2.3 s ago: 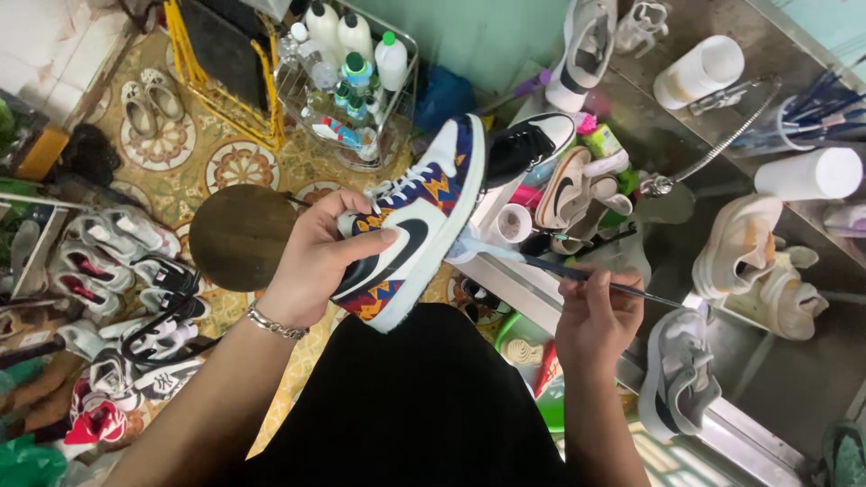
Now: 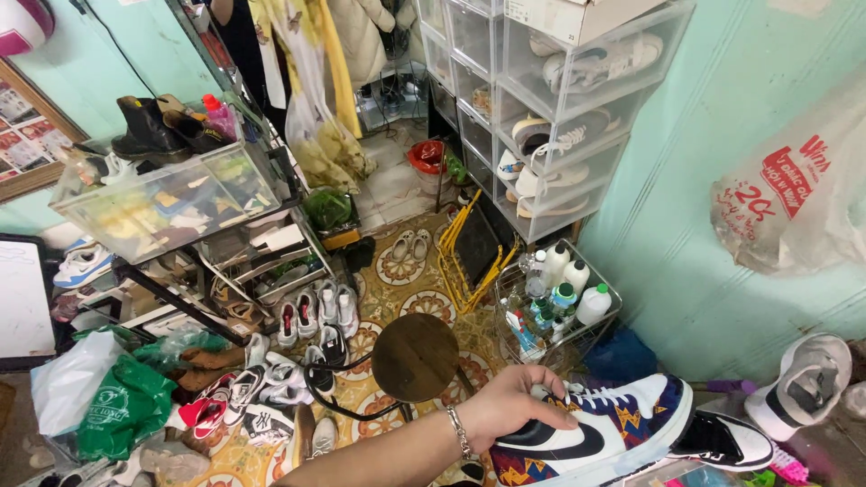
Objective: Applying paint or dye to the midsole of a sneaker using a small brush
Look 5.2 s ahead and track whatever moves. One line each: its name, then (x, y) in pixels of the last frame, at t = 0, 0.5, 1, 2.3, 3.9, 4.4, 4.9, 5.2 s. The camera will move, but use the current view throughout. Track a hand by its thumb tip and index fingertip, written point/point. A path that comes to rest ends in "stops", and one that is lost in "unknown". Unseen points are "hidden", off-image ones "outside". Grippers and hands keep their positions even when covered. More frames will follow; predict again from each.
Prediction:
white sneaker with blue and orange pattern: (593, 430) (588, 428) (588, 437) (580, 444) (566, 450) (541, 380) (512, 371) (518, 384)
left hand: (575, 421)/(560, 398) (569, 419)/(554, 397) (568, 423)/(555, 397) (547, 438)/(532, 403) (533, 446)/(524, 412) (496, 390)/(496, 368) (486, 371)/(461, 353) (501, 384)/(470, 358)

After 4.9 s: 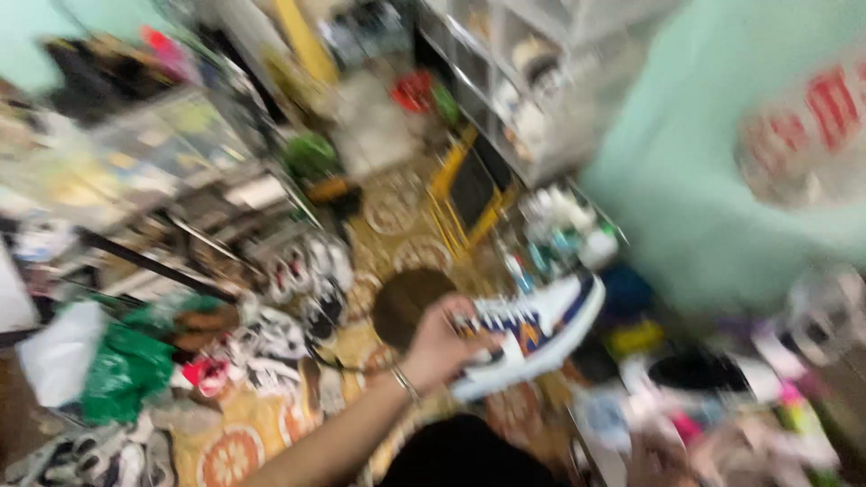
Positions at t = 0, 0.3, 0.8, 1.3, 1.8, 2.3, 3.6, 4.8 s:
white sneaker with blue and orange pattern: (525, 335) (534, 351) (589, 402) (602, 418) (613, 426) (603, 435) (519, 352) (576, 427)
left hand: (497, 337)/(469, 319) (515, 352)/(481, 327) (566, 395)/(532, 353) (576, 406)/(542, 362) (584, 418)/(546, 370) (569, 420)/(541, 379) (501, 324)/(471, 310) (559, 373)/(520, 346)
right hand: (642, 427)/(671, 414) outside outside outside outside outside outside outside

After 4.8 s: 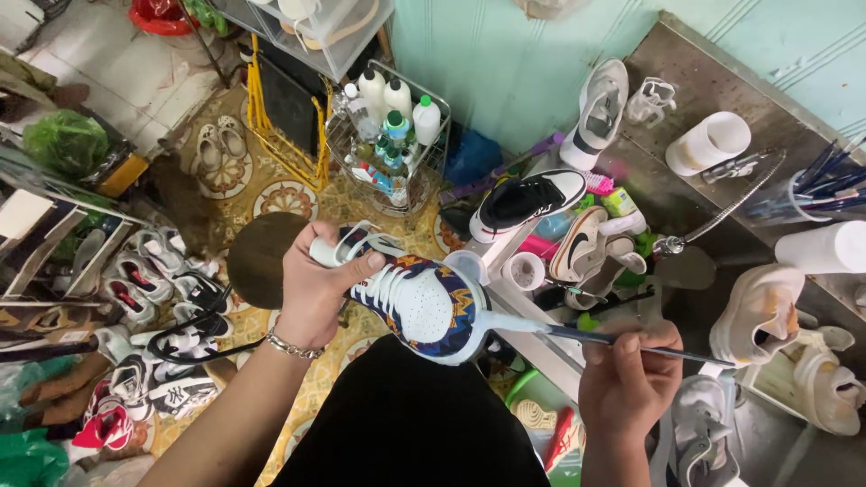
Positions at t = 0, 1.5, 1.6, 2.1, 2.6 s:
white sneaker with blue and orange pattern: (413, 298) (385, 308) (377, 296) (363, 279) (346, 267)
long dark-handled paintbrush: (606, 341) (570, 338) (585, 330) (507, 327) (538, 353)
left hand: (380, 258)/(333, 251) (363, 271)/(312, 250) (356, 263)/(303, 250) (357, 252)/(299, 250) (334, 238)/(280, 241)
right hand: (625, 342)/(636, 346) (587, 328)/(596, 336) (607, 326)/(620, 330) (523, 320)/(469, 292) (545, 323)/(517, 315)

